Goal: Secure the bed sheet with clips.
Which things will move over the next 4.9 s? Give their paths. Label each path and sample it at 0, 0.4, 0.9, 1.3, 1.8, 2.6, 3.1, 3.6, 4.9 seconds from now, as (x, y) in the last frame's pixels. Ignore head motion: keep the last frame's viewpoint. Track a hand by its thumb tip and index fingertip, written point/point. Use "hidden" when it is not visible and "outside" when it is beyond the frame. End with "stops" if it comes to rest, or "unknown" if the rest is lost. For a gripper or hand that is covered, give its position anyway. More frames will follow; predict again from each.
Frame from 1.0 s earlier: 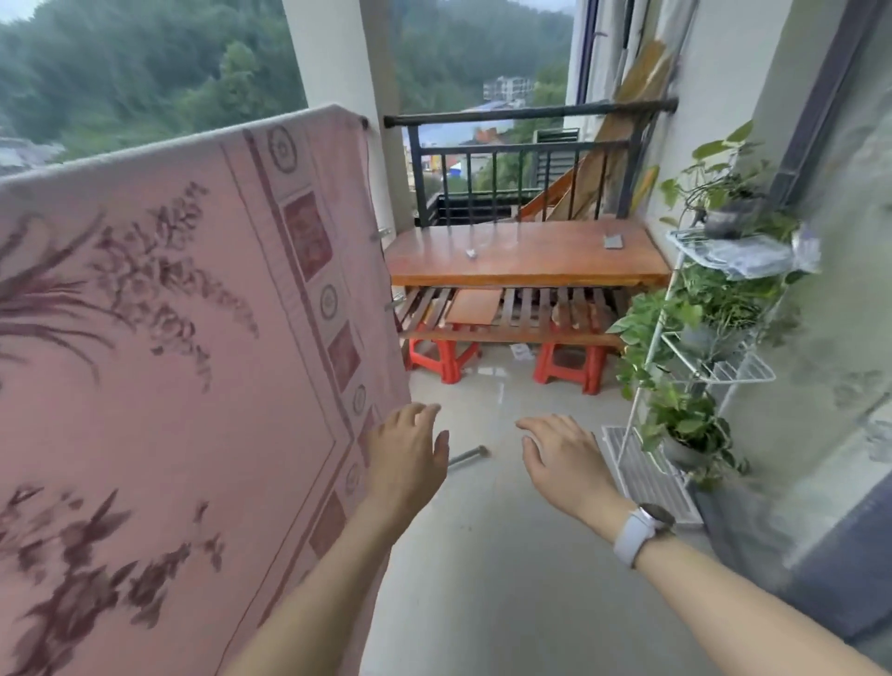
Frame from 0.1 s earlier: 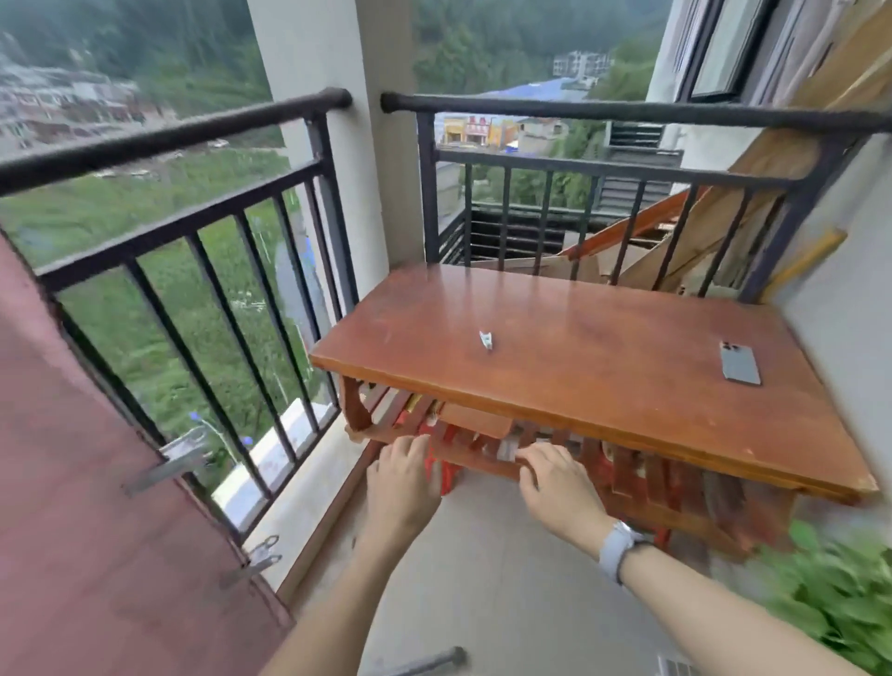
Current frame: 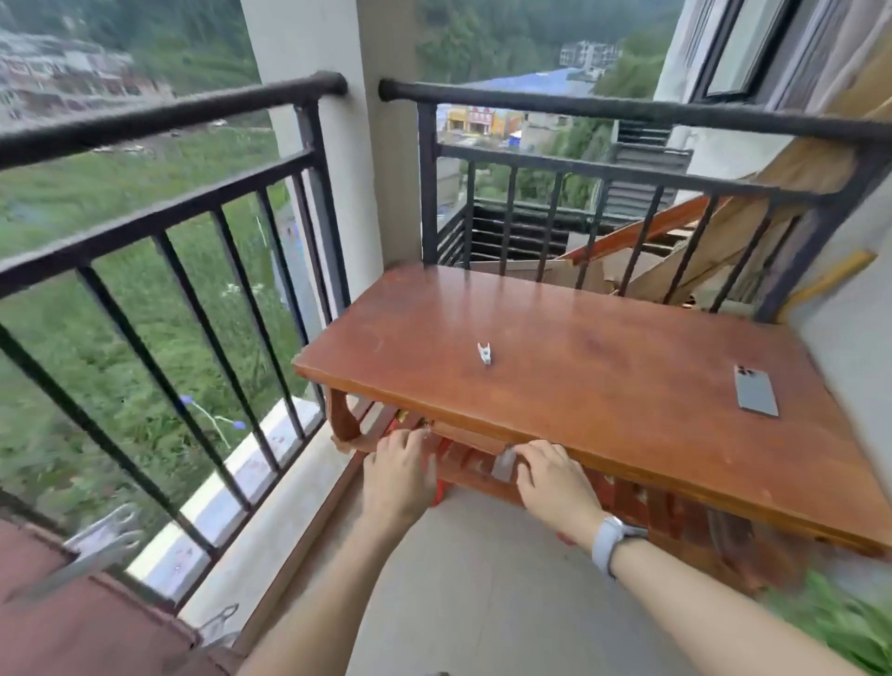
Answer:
small grey clothes clip: (485, 354) (485, 354) (480, 352) (425, 366) outside hidden hidden hidden hidden
left hand: (430, 452)/(427, 428) (448, 392)/(438, 381) (456, 390)/(433, 373) (398, 393)/(379, 386) outside unknown
right hand: (521, 461)/(512, 443) (504, 371)/(501, 367) (471, 350)/(484, 343) (420, 364)/(416, 355) outside unknown

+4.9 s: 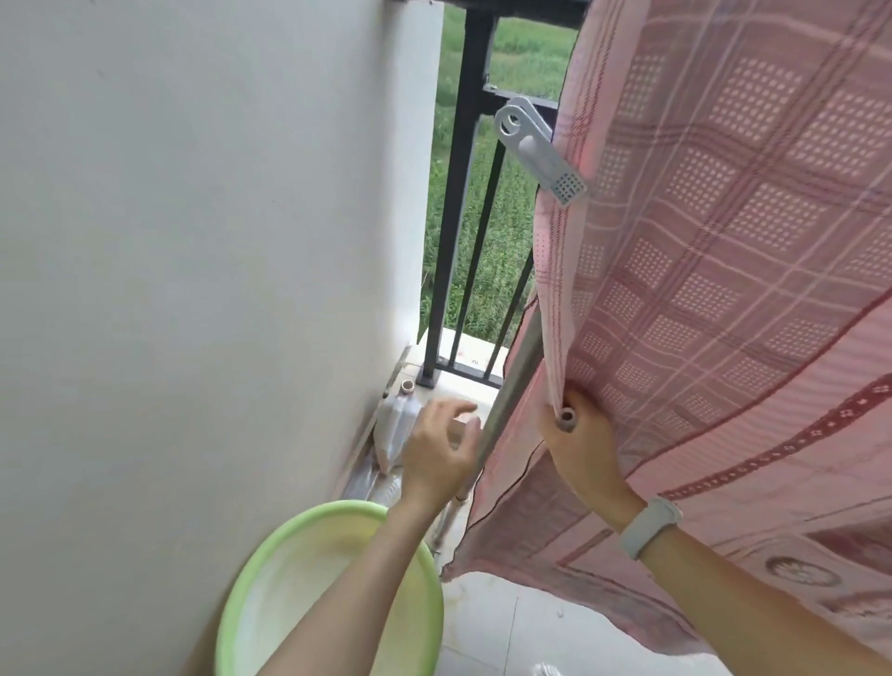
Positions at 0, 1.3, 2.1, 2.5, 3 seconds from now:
small grey clothes clip: (566, 418) (525, 454) (472, 344) (467, 350) (483, 376)
left hand: (474, 415)/(477, 407) (493, 396)/(501, 395) (475, 386)/(480, 384) (490, 388)/(479, 382) (481, 388)/(475, 396)
right hand: (538, 401)/(537, 411) (507, 446)/(493, 397) (458, 364)/(456, 327) (441, 350)/(468, 331) (456, 371)/(477, 349)

